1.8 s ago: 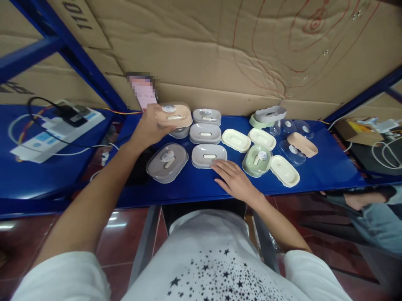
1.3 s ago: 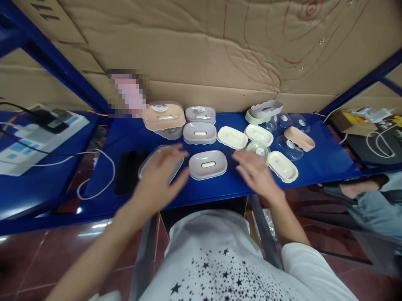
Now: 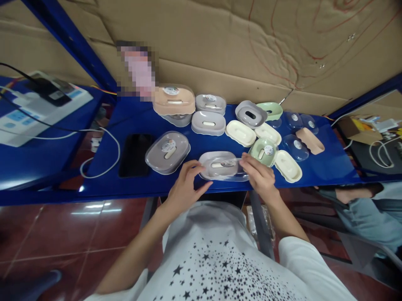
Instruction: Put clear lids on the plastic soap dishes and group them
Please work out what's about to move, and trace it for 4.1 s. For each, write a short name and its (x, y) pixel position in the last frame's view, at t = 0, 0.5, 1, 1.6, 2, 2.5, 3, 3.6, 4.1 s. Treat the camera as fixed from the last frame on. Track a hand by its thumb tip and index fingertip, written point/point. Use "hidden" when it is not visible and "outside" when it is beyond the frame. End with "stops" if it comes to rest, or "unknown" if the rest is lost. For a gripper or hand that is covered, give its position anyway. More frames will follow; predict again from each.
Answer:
gray soap dish: (217, 166) (214, 162) (213, 160) (213, 158) (213, 160) (211, 159) (211, 160) (213, 158) (220, 98)
clear lid with sticker: (226, 167) (215, 161) (214, 158) (213, 155) (212, 157) (211, 157) (210, 157) (212, 155) (219, 93)
left hand: (209, 181)/(205, 170) (207, 177)/(207, 159) (206, 175)/(205, 157) (207, 175)/(204, 156) (207, 176)/(207, 156) (207, 175)/(204, 157) (205, 174)/(202, 159) (205, 174)/(203, 156) (203, 174)/(200, 156)
right hand: (245, 170)/(234, 162) (228, 176)/(222, 158) (223, 173)/(218, 154) (226, 169)/(215, 156) (227, 172)/(216, 160) (227, 170)/(215, 159) (226, 170)/(214, 162) (223, 169)/(213, 156) (226, 108)/(224, 92)

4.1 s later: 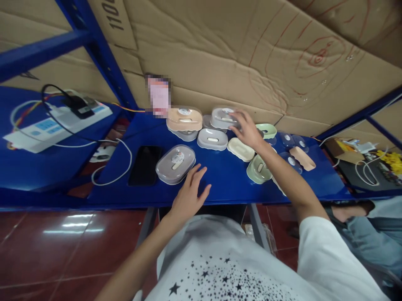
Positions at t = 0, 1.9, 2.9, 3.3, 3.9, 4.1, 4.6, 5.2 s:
gray soap dish: (225, 120) (217, 117) stops
clear lid with sticker: (225, 116) (217, 114) stops
gray soap dish: (212, 140) (218, 175) (215, 189) (215, 188) (216, 189) (215, 188) (220, 153) (215, 147)
clear lid with sticker: (287, 140) (280, 138) (215, 186) (215, 185) (217, 186) (216, 185) (221, 151) (215, 144)
cream soap dish base: (241, 150) (241, 150) (241, 150) (241, 150) (241, 150) (241, 150) (241, 150) (241, 166)
left hand: (208, 185)/(207, 168) (213, 190)/(212, 173) (210, 199)/(209, 170) (209, 199)/(210, 171) (209, 199)/(212, 172) (208, 199)/(212, 173) (205, 188)/(207, 168) (212, 195)/(219, 180)
right hand: (230, 128)/(229, 115) (279, 124)/(281, 129) (225, 203)/(212, 192) (222, 206)/(213, 191) (222, 208)/(213, 192) (222, 205)/(213, 191) (225, 167)/(224, 149) (246, 180)/(241, 176)

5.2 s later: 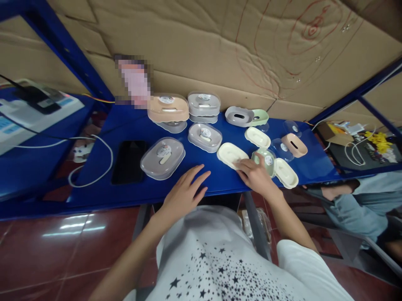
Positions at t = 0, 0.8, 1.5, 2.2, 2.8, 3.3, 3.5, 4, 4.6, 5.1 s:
cream soap dish base: (232, 156) (206, 172) (206, 180) (207, 174) (207, 177) (208, 177) (208, 177) hidden hidden hidden
gray slotted soap dish insert: (239, 116) (235, 113) (210, 161) (206, 169) (208, 176) (209, 175) (209, 175) (208, 174) (203, 177) (203, 167)
clear lid with sticker: (282, 149) (282, 149) (282, 149) (282, 149) (282, 149) (279, 144) (278, 142) (217, 170) (204, 174) (204, 164)
left hand: (204, 187)/(210, 172) (201, 186)/(201, 172) (201, 191)/(201, 164) (199, 184)/(202, 169) (201, 189)/(197, 184) (202, 188)/(198, 184) (203, 189)/(198, 185) (204, 189)/(198, 162) stops
right hand: (238, 169)/(233, 166) (240, 123)/(239, 122) (223, 166)/(216, 157) (209, 185)/(205, 164) (287, 141)/(285, 141) unknown

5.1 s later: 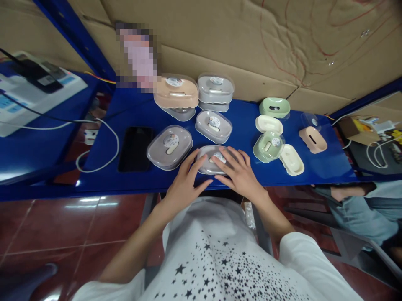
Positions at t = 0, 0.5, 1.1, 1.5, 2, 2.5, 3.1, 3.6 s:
gray slotted soap dish insert: (212, 161) (212, 161) (215, 143) (224, 144) (220, 145) (216, 143) (218, 140) (218, 140)
clear lid with sticker: (214, 158) (213, 159) (216, 141) (226, 142) (221, 143) (217, 141) (219, 137) (219, 137)
left hand: (209, 178)/(207, 155) (205, 174)/(201, 152) (206, 173)/(207, 155) (206, 174)/(207, 156) (211, 174)/(207, 153) (209, 175)/(209, 154) (209, 175)/(209, 156) (210, 179)/(216, 165)
right hand: (215, 179)/(210, 161) (213, 179)/(206, 159) (214, 156)/(210, 139) (225, 151)/(220, 134) (221, 159)/(215, 140) (218, 153)/(209, 137) (247, 149)/(246, 130) (298, 165)/(302, 161)

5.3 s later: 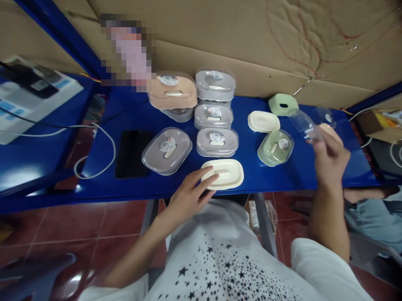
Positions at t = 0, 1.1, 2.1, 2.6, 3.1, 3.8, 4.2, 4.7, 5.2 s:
cream soap dish base: (222, 174) (218, 174) (207, 174) (204, 174) (206, 178) (206, 174) hidden hidden hidden
clear lid with sticker: (304, 125) (227, 170) (247, 164) (247, 164) (247, 164) (248, 172) (210, 174) (210, 176) (213, 177)
green slotted soap dish insert: (283, 105) (283, 105) (286, 108) (236, 164) (206, 173) (206, 173) (208, 177) (210, 178) (213, 179)
left hand: (212, 189)/(219, 175) (210, 189)/(211, 172) (197, 189)/(197, 186) (198, 187)/(192, 168) (197, 190)/(196, 170) (195, 189)/(198, 176) (200, 192)/(192, 164) (203, 192)/(197, 165) (203, 192)/(200, 166)
right hand: (312, 140)/(311, 130) (241, 182)/(240, 164) (292, 117)/(287, 110) (233, 183)/(226, 175) (206, 190)/(195, 184) (242, 188)/(244, 163) (200, 194)/(205, 166) (207, 191)/(206, 169) (207, 193)/(212, 176)

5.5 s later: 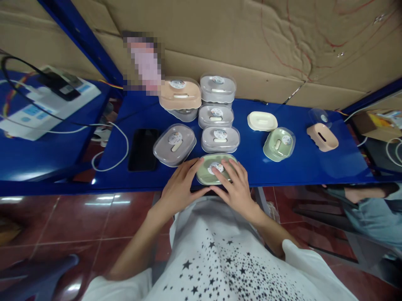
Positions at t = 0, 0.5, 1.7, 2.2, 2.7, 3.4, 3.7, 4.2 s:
clear lid with sticker: (216, 168) (222, 114) (212, 109) stops
green slotted soap dish insert: (216, 171) (221, 118) (212, 113) stops
cream soap dish base: (262, 121) (262, 121) (258, 118) (258, 164) (244, 171) (244, 170) (237, 171) hidden
peach slotted soap dish insert: (322, 137) (322, 137) (322, 137) (323, 138) (246, 167) (246, 168) (238, 171) (235, 167)
clear lid with sticker: (320, 118) (320, 118) (320, 118) (320, 118) (320, 118) (318, 127) (316, 152) (237, 165)
green soap dish with clear lid: (279, 144) (279, 144) (288, 123) (285, 125) stops
left hand: (209, 186)/(205, 160) (225, 136)/(209, 107) (249, 177)/(262, 162) (247, 180)/(252, 171) (237, 180)/(242, 162) (236, 180)/(239, 171) (227, 182)/(233, 173) (223, 178)/(227, 157)
right hand: (212, 187)/(212, 168) (244, 180)/(240, 169) (260, 136)/(260, 122) (318, 144)/(323, 139) (245, 185)/(237, 174) (313, 123)/(324, 126) (308, 151)/(319, 149) (239, 181)/(235, 165)

